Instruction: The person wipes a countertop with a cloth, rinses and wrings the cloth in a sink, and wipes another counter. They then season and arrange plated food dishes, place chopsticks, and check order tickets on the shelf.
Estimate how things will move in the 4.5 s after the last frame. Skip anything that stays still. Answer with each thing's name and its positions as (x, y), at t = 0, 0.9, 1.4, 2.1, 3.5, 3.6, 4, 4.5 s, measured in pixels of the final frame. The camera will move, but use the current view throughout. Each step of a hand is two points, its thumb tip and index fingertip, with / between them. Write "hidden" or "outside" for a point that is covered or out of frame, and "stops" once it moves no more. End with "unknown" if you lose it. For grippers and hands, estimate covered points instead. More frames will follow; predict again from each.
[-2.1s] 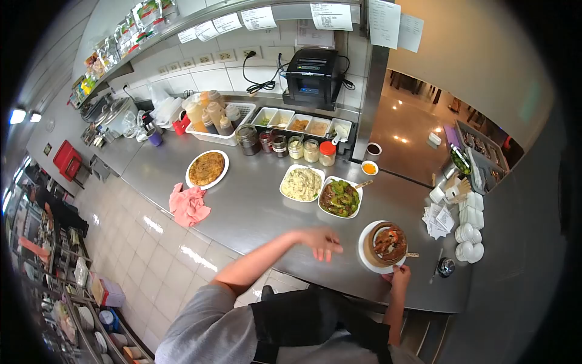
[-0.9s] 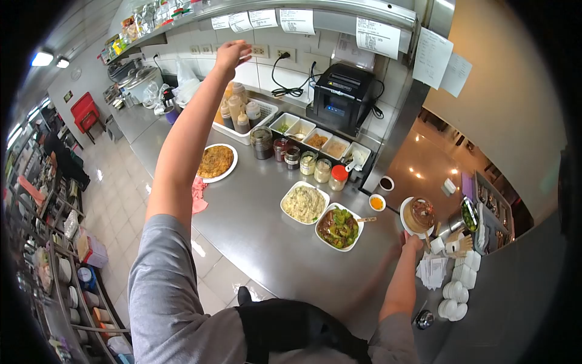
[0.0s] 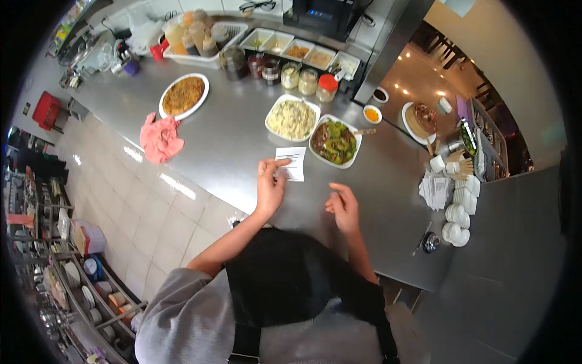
paper order ticket: (291, 164) (282, 191) (283, 190) outside outside stops
left hand: (283, 177)/(288, 164) (278, 207)/(283, 188) (278, 206)/(283, 188) outside outside outside outside outside
right hand: (334, 196)/(332, 185) (297, 208)/(289, 198) (317, 202)/(313, 193) (319, 213)/(313, 195) (315, 218)/(316, 200) stops

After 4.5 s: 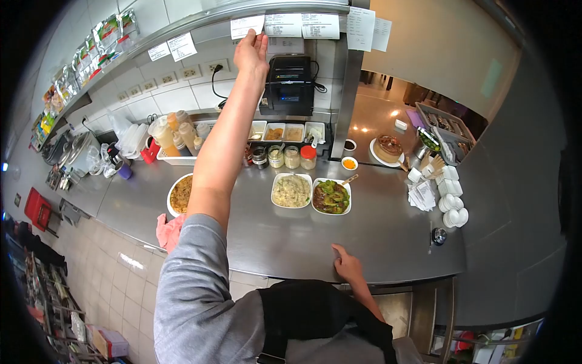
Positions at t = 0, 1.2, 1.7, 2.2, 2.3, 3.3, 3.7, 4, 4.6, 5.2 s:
white plate with omelette: (180, 195) (180, 195) (180, 195) (180, 195) (180, 195) (187, 193) (191, 195) (211, 207) (228, 216) (233, 220)
paper order ticket: (182, 46) (214, 36) stops
paper order ticket: (158, 52) (158, 52) (159, 52) (183, 44) stops
left hand: (252, 30)/(251, 33) (225, 37)/(224, 37) (167, 53)/(168, 54) (192, 50)/(194, 50) (192, 44)/(194, 45) (196, 204)/(196, 204) (202, 211)/(200, 209) (212, 226)/(210, 226) (216, 233)/(215, 235) (213, 231)/(212, 232)

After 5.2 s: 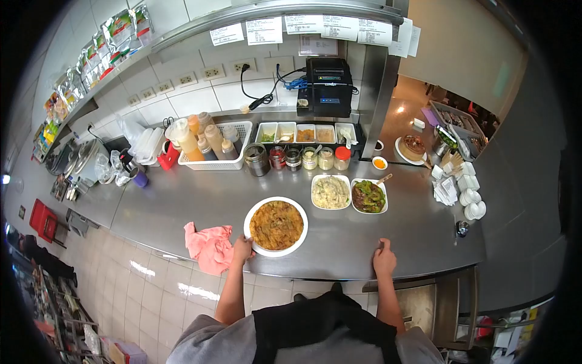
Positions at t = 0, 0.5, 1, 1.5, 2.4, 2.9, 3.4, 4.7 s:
white plate with omelette: (276, 226) (276, 226) (279, 229) (260, 208) stops
left hand: (252, 238)/(250, 239) (255, 248)/(252, 248) (267, 254)/(268, 254) (254, 232)/(258, 233) (403, 314)/(409, 312) unknown
right hand: (380, 250)/(384, 241) (355, 246)/(354, 241) (307, 246)/(304, 235) (336, 262)/(329, 260) (377, 308)/(373, 307) unknown

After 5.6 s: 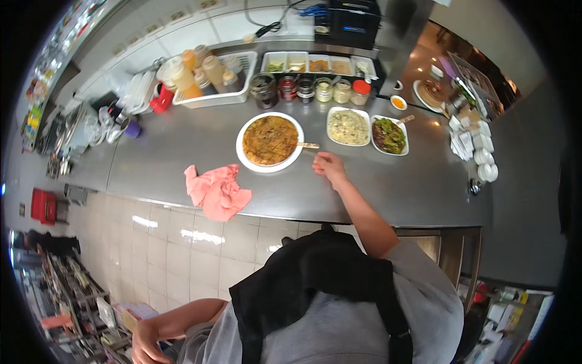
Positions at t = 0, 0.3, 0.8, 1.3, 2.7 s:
pink cloth: (217, 191) (217, 191) (217, 191) (217, 191) (196, 173)
left hand: outside (165, 334)/(174, 327) (301, 187)/(304, 185) (288, 237)/(282, 230) (217, 293)/(218, 292)
right hand: (320, 155)/(321, 153) (375, 156)/(378, 154) (341, 167)/(341, 158) (292, 163)/(292, 148) (179, 210)/(177, 206)

